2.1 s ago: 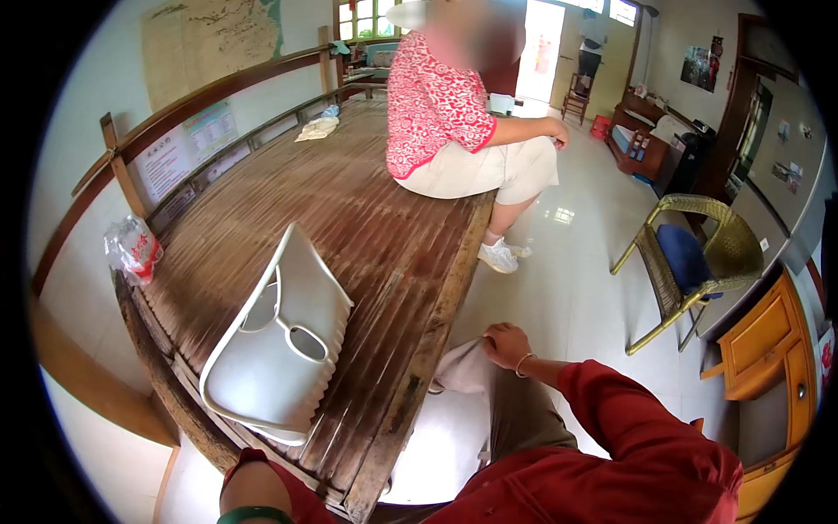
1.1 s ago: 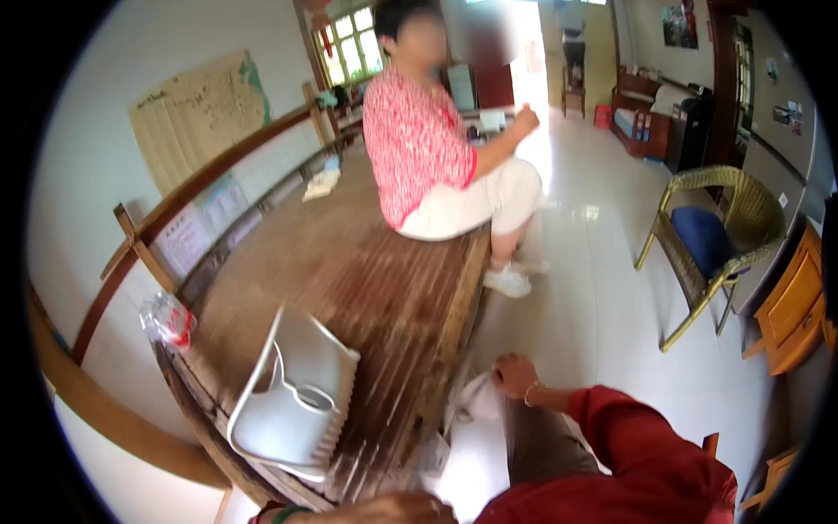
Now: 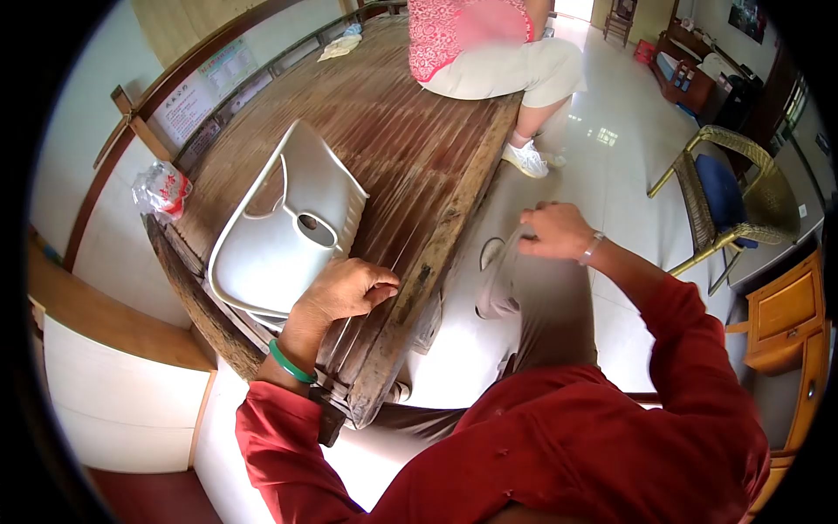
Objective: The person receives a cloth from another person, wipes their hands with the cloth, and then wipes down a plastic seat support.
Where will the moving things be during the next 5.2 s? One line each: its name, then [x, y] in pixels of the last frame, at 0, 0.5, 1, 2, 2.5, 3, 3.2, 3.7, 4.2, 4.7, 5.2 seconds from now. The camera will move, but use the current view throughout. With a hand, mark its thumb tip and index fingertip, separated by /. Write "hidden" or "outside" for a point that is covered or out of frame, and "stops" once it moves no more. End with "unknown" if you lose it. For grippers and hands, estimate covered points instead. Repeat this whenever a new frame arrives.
left hand: [390, 292]/[396, 283] [399, 282]/[400, 270] [402, 298]/[403, 285] [418, 305]/[430, 280] [416, 320]/[430, 285] [425, 310]/[437, 277] [414, 319]/[420, 298] [420, 311]/[432, 285] [417, 314]/[420, 293] [416, 315]/[405, 302] [409, 309]/[401, 303]
right hand: [525, 245]/[533, 228] [539, 218]/[548, 216] [511, 241]/[516, 261] [372, 292]/[349, 279] [406, 316]/[338, 293] [414, 298]/[365, 299] [409, 299]/[353, 291] [408, 293]/[356, 292] [407, 296]/[353, 290] [403, 307]/[346, 288] [402, 308]/[348, 287]

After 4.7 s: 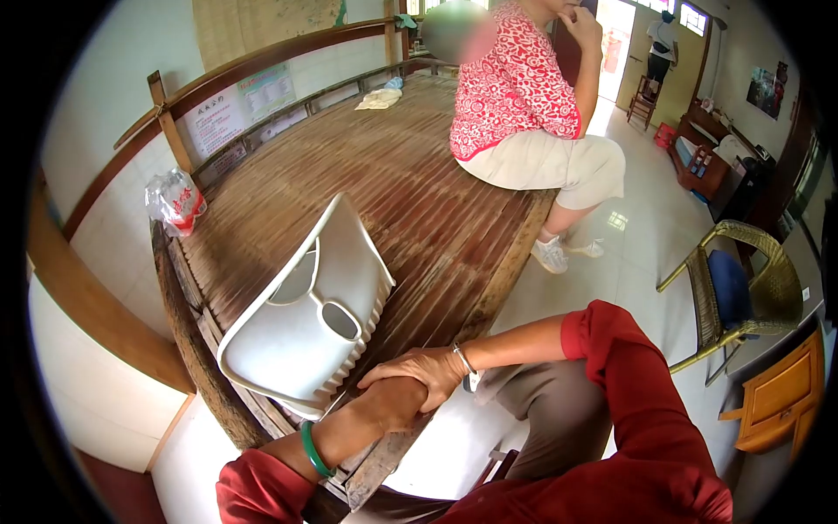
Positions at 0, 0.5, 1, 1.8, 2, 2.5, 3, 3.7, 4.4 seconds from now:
left hand: [432, 419]/[421, 403] [426, 412]/[418, 404] [434, 415]/[421, 407] [437, 412]/[429, 400] [435, 412]/[426, 403] [438, 413]/[428, 404] [436, 414]/[426, 405] [434, 413]/[437, 390] [431, 412]/[433, 392]

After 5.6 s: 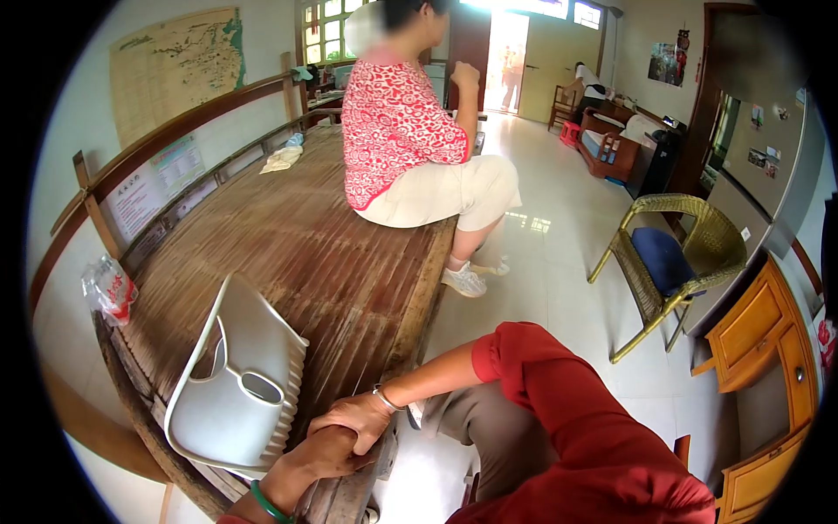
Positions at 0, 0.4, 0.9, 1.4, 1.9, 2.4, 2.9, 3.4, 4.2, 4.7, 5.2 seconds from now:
left hand: [372, 460]/[376, 437] [372, 462]/[371, 443] [376, 463]/[370, 447] [375, 463]/[364, 450] [374, 463]/[363, 452] [372, 462]/[368, 445] stops

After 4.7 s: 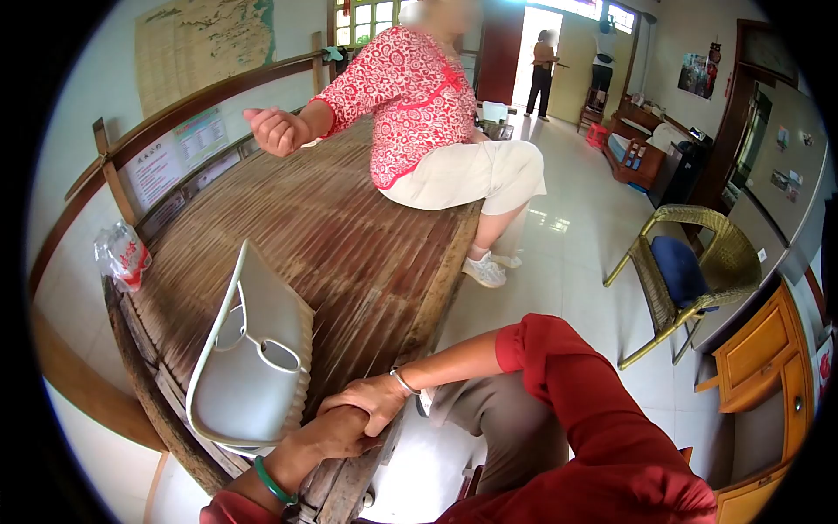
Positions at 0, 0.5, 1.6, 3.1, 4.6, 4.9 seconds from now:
right hand: [374, 433]/[324, 419] [375, 433]/[325, 420] [372, 433]/[321, 419] [376, 417]/[339, 405] [644, 187]/[633, 185] [651, 193]/[642, 190]

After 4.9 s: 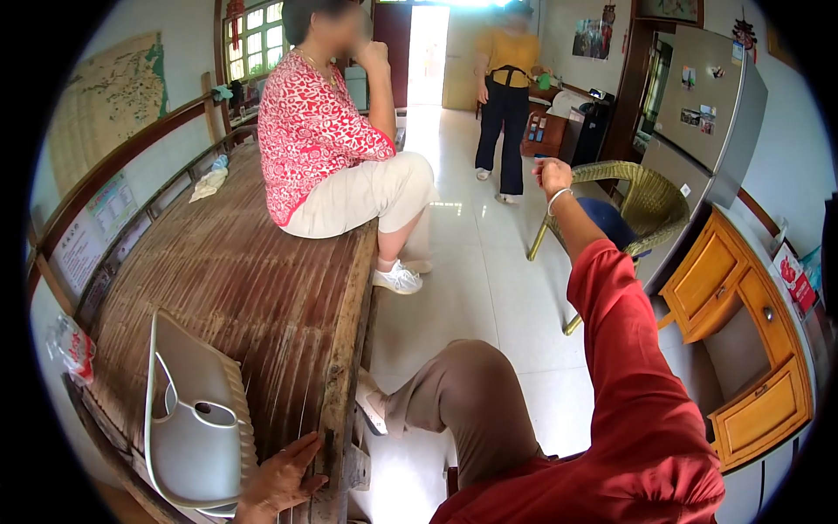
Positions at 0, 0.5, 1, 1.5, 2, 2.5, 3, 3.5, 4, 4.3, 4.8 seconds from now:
green cloth: [543, 80] [543, 80] [543, 80] [543, 80] [636, 103] [381, 256] [269, 362] [284, 453] [297, 455] [300, 455] [304, 450]
left hand: [328, 481]/[318, 443] [329, 483]/[320, 444] [330, 486]/[320, 445] [330, 489]/[323, 449] [316, 479]/[317, 444] [329, 476]/[319, 440] [229, 419]/[277, 410] [206, 440]/[236, 416] [203, 437]/[256, 409] [234, 454]/[274, 424] [266, 454]/[289, 427]
right hand: [544, 161]/[534, 161] [554, 151]/[544, 157] [592, 131]/[610, 151] [612, 104]/[639, 126] [614, 95]/[610, 112] [390, 233]/[390, 246] [268, 394]/[262, 373] [297, 483]/[225, 456] [295, 476]/[235, 444] [294, 470]/[247, 440] [294, 469]/[274, 441]

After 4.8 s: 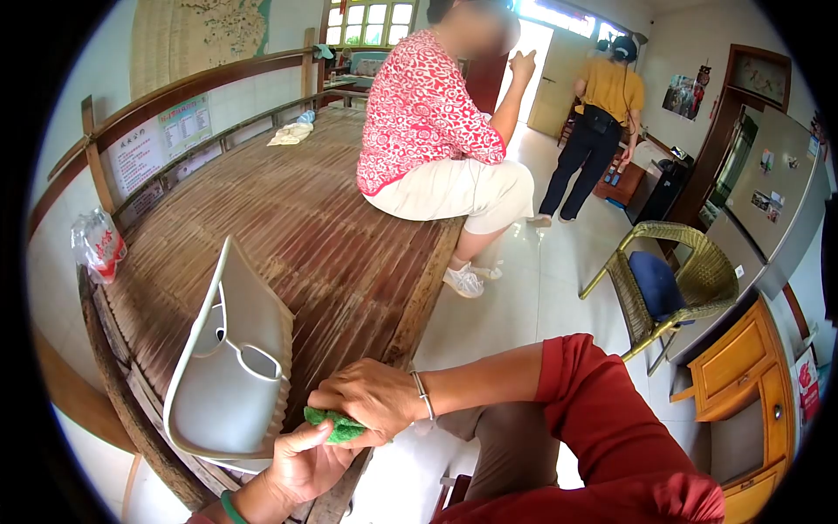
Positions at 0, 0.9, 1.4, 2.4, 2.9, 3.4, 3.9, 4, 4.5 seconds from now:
green cloth: [335, 422] [352, 422] [352, 422] [352, 421] [344, 419] [332, 407] [327, 381] [323, 377] [325, 385]
right hand: [340, 443]/[328, 410] [338, 434]/[337, 409] [339, 436]/[338, 409] [336, 435]/[340, 410] [331, 432]/[341, 406] [326, 421]/[332, 396] [318, 397]/[320, 371] [316, 396]/[317, 371] [315, 392]/[314, 365]

